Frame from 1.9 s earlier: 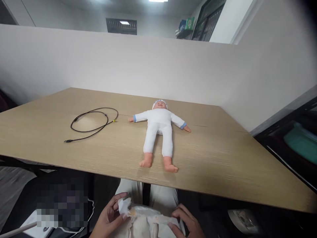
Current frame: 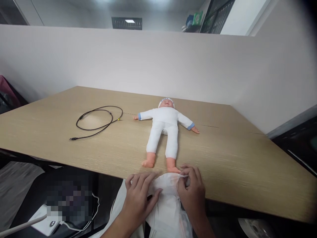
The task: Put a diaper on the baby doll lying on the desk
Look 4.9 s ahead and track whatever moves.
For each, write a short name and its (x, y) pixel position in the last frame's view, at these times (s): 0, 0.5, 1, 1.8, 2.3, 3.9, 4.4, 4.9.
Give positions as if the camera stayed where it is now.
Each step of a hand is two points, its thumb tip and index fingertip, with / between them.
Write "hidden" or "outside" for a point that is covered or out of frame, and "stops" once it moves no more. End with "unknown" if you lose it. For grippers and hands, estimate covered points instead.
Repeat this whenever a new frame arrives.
white diaper with orange print: (164, 212) (163, 210) (152, 205) (151, 197) (150, 198) (156, 162) (157, 159) (158, 155)
baby doll in white suit: (165, 123) (165, 123) (165, 123) (165, 123) (165, 123) (171, 115) (170, 112) (168, 111)
left hand: (156, 187)/(157, 173) (155, 171)/(155, 171) (156, 166)/(155, 165) (157, 144)/(174, 143) (160, 155)/(177, 155) (178, 116)/(185, 107) (175, 112)/(183, 101) (172, 111)/(180, 100)
right hand: (186, 176)/(182, 177) (194, 174)/(189, 172) (158, 183)/(158, 165) (158, 185)/(157, 166) (158, 186)/(158, 172) (155, 147)/(155, 137) unknown

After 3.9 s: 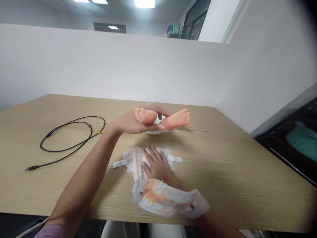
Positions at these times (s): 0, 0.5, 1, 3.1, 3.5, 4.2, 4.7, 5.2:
white diaper with orange print: (146, 180) (146, 176) (147, 172) (151, 157) (153, 159) stops
baby doll in white suit: (158, 126) (155, 121) (154, 119) (152, 116) (156, 119) (159, 129) (155, 130) (156, 133)
left hand: (165, 130)/(171, 118) (160, 125)/(169, 111) (158, 124)/(166, 110) (160, 119)/(167, 108) (162, 126)/(168, 115) (152, 157)/(160, 149) (132, 169)/(145, 165) (130, 176)/(148, 165)

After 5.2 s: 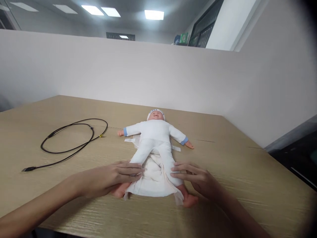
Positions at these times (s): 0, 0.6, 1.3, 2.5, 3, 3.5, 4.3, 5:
white diaper with orange print: (154, 172) (154, 169) (155, 143) (155, 150) (155, 156) (152, 157) (151, 160) (151, 160)
left hand: (126, 187)/(147, 177) (136, 186)/(146, 180) (149, 126)/(146, 132) (146, 128)/(139, 139) (166, 135)/(165, 131) (174, 158)/(172, 150) (172, 158)/(176, 136) (174, 155)/(176, 134)
right hand: (185, 173)/(173, 177) (173, 183)/(166, 181) (167, 133)/(167, 136) (171, 139)/(173, 145) (170, 141)/(170, 146) (175, 155)/(179, 155) (172, 142)/(175, 150) (170, 141)/(167, 146)

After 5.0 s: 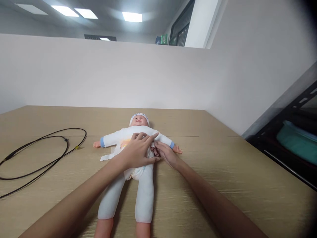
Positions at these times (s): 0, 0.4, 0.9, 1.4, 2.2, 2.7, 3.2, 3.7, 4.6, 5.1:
white diaper with orange print: (136, 165) (136, 165) (135, 166) (135, 167) (135, 167) (135, 168) (135, 165) (135, 156) stops
left hand: (158, 157)/(159, 134) (152, 151)/(157, 136) (151, 150)/(152, 143) (151, 150)/(151, 145) (151, 150)/(153, 145) (151, 150)/(154, 144) (149, 146)/(152, 142) (116, 149)/(121, 141) (111, 141)/(102, 150) (109, 138)/(105, 147)
right hand: (153, 142)/(152, 148) (152, 142)/(153, 149) (149, 141)/(152, 148) (147, 143)/(149, 144) (148, 146)/(154, 146) (149, 143)/(153, 145) (149, 143)/(155, 146) (151, 143)/(158, 147) (119, 145)/(121, 138) (125, 135)/(120, 136)

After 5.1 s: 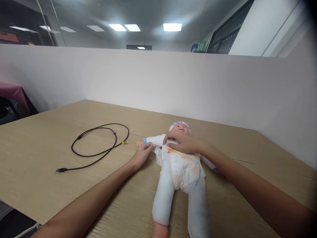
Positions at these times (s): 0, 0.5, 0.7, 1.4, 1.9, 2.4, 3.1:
left hand: (157, 144)/(150, 151) (158, 143)/(153, 152) (156, 142)/(153, 151) (160, 146)/(157, 153) (177, 146)/(169, 153) (183, 149)/(171, 153) (184, 150)/(173, 154)
right hand: (170, 144)/(164, 144) (167, 160)/(166, 165) (164, 161)/(164, 162) (170, 162)/(167, 144) (171, 161)/(167, 144) (170, 161)/(170, 150) (170, 161)/(169, 150)

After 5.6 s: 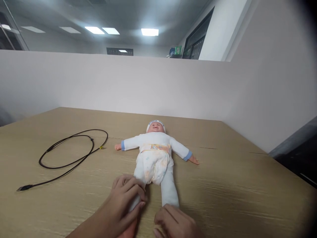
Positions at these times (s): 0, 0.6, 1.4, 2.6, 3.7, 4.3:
left hand: (141, 203)/(143, 202) (148, 177)/(145, 182) (150, 177)/(142, 169) (151, 174)/(152, 169) (150, 174)/(151, 169) (149, 183)/(152, 167)

